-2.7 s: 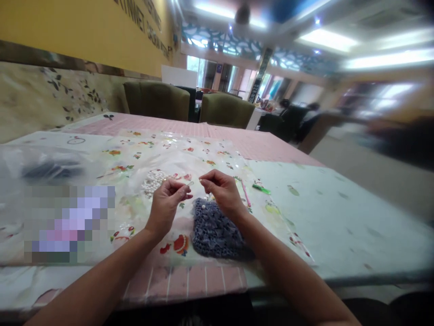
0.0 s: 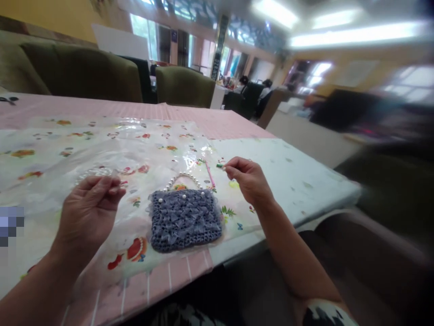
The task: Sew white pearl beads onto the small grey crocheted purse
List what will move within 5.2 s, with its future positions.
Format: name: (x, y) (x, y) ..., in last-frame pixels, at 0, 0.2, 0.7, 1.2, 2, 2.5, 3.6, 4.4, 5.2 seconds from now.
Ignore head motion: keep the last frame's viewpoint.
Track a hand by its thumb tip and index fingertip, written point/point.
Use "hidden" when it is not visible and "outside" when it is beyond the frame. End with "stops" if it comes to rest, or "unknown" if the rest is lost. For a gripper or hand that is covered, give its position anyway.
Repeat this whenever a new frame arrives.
small translucent glue stick: (122, 184) (126, 183) (127, 183) (128, 182) (128, 183) (129, 183) (126, 180) (106, 176) (89, 170)
white pearl bead: (224, 168) (215, 186) (213, 191) (222, 180) (209, 194) (205, 203) (203, 207) hidden hidden
left hand: (113, 180)/(106, 181) (115, 182)/(110, 182) (118, 183)/(115, 182) (122, 183)/(116, 183) (123, 181)/(118, 183) (122, 184)/(118, 184) (123, 184)/(118, 184) (103, 175)/(96, 181) (86, 171)/(82, 176)
right hand: (222, 170)/(224, 172) (218, 185)/(220, 187) (215, 191)/(216, 194) (223, 181)/(224, 183) (211, 194)/(212, 198) (206, 201)/(207, 206) (206, 205)/(205, 208) (164, 184)/(164, 192) (122, 187)/(122, 188)

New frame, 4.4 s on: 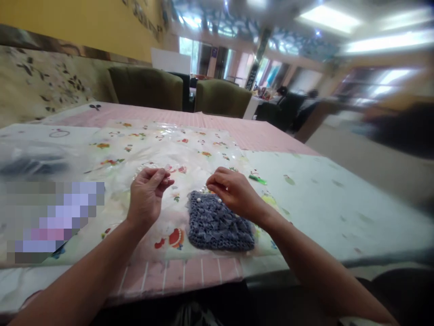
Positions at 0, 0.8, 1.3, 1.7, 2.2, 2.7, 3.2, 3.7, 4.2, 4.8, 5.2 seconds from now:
green lighter: (257, 179) (257, 179) (257, 179) (256, 177) (254, 174) (237, 175) (221, 176) (212, 182) (214, 185) (209, 188) (207, 189)
small translucent glue stick: (167, 170) (156, 164) (163, 166) (171, 171) (173, 172) (178, 177) (181, 178) (184, 179) (188, 183) (192, 188) (194, 189)
left hand: (167, 170)/(160, 173) (156, 164)/(150, 168) (163, 167)/(155, 170) (171, 171)/(163, 172) (174, 172)/(165, 174) (179, 179)/(171, 180) (182, 180)/(174, 182) (184, 182)/(178, 184) (187, 186)/(182, 187) (191, 191)/(185, 192) (193, 192)/(188, 192)
right hand: (209, 185)/(208, 191) (166, 181)/(166, 182) (211, 173)/(211, 172) (262, 171)/(260, 167) (254, 178)/(260, 177) (236, 156)/(234, 174) (221, 152)/(217, 175) (211, 161)/(210, 184) (214, 163)/(214, 193) (205, 174)/(217, 196) (204, 179)/(218, 197)

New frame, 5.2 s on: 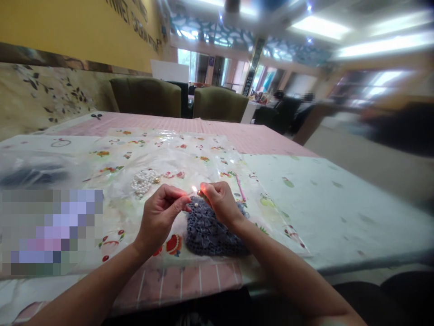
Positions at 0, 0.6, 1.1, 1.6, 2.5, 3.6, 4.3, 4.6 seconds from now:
green lighter: (203, 194) (202, 193) (201, 194) (202, 193) (253, 178) (257, 189) stops
white pearl bead: hidden hidden hidden hidden hidden (206, 195) (200, 194) (195, 198)
left hand: (189, 198)/(184, 198) (186, 194)/(182, 196) (181, 192)/(177, 194) (184, 193)/(180, 194) (184, 190)/(180, 191) (191, 197)/(186, 198) stops
right hand: (200, 184)/(214, 201) (200, 185)/(214, 200) (199, 187)/(213, 201) (202, 186)/(215, 199) (252, 177)/(256, 183) (207, 188)/(207, 186) (201, 195)/(202, 195) (193, 200)/(195, 200)

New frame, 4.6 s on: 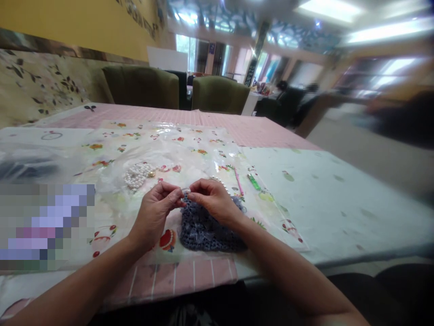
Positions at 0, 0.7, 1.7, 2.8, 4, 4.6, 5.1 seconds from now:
small translucent glue stick: (184, 190) (186, 191) (185, 192) (162, 173) (164, 173) (165, 173) (169, 177)
white pearl bead: (189, 193) (191, 190) (194, 190) (231, 212) (229, 210) hidden hidden
left hand: (182, 191)/(178, 193) (183, 192)/(179, 194) (184, 194)/(180, 196) (160, 178)/(156, 176) (161, 177)/(158, 176) (163, 177)/(158, 178) (164, 180)/(162, 180)
right hand: (186, 195)/(189, 195) (191, 191)/(191, 194) (194, 191)/(196, 193) (231, 212)/(232, 215) (229, 210)/(230, 212) (225, 216)/(225, 215) (227, 211)/(228, 214)

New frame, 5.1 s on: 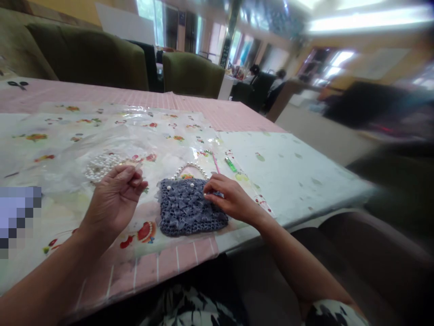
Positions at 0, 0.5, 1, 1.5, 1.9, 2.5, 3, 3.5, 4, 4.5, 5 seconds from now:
green lighter: (231, 166) (231, 166) (231, 166) (231, 166) (231, 166) (231, 166) (231, 166) (229, 159) (221, 146) (167, 154) (161, 167)
small translucent glue stick: (138, 167) (150, 173) (151, 174) (151, 173) (151, 174) (151, 174) (146, 170) (143, 168) (147, 172) (140, 169) (142, 169)
left hand: (133, 171)/(129, 170) (148, 177)/(144, 179) (148, 176)/(143, 179) (148, 176)/(143, 179) (147, 177)/(144, 178) (149, 176)/(144, 178) (145, 173)/(140, 176) (141, 171)/(134, 175) (146, 175)/(141, 173) (135, 171)/(130, 173) (138, 173)/(134, 174)
right hand: (205, 195)/(207, 197) (196, 198)/(196, 199) (197, 201)/(196, 200) (197, 202)/(199, 206) (203, 196)/(203, 200) (237, 156)/(244, 172) (242, 142)/(251, 162) (228, 155)/(230, 158) (220, 151)/(215, 151) (168, 129)/(166, 167) (157, 153)/(161, 168)

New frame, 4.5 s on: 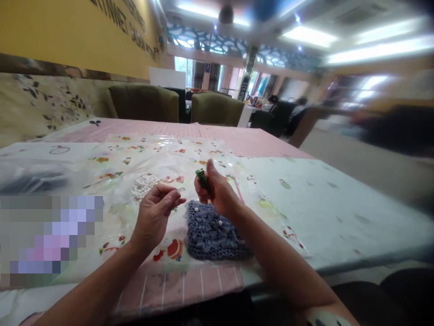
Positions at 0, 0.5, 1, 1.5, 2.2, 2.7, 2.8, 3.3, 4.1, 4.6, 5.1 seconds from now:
green lighter: (203, 180) (197, 190) (199, 196) (198, 198) (206, 186) (251, 181) (252, 183) (256, 193) stops
small translucent glue stick: (181, 190) (182, 191) (185, 192) (186, 192) (181, 190) (153, 172) (151, 171) (156, 173) (190, 194) stops
left hand: (179, 192)/(173, 193) (180, 193)/(176, 194) (182, 195)/(178, 195) (184, 197)/(179, 195) (180, 194)/(175, 193) (152, 175)/(145, 177) (152, 175)/(145, 177) (156, 177)/(150, 179) (190, 199)/(184, 198) stops
right hand: (205, 160)/(200, 190) (195, 179)/(194, 190) (194, 181)/(200, 204) (193, 186)/(199, 205) (206, 171)/(208, 195) (248, 181)/(250, 180) (225, 176)/(223, 179) (159, 194)/(160, 198) (200, 193)/(203, 192) (197, 197)/(199, 196) (202, 192)/(203, 194)

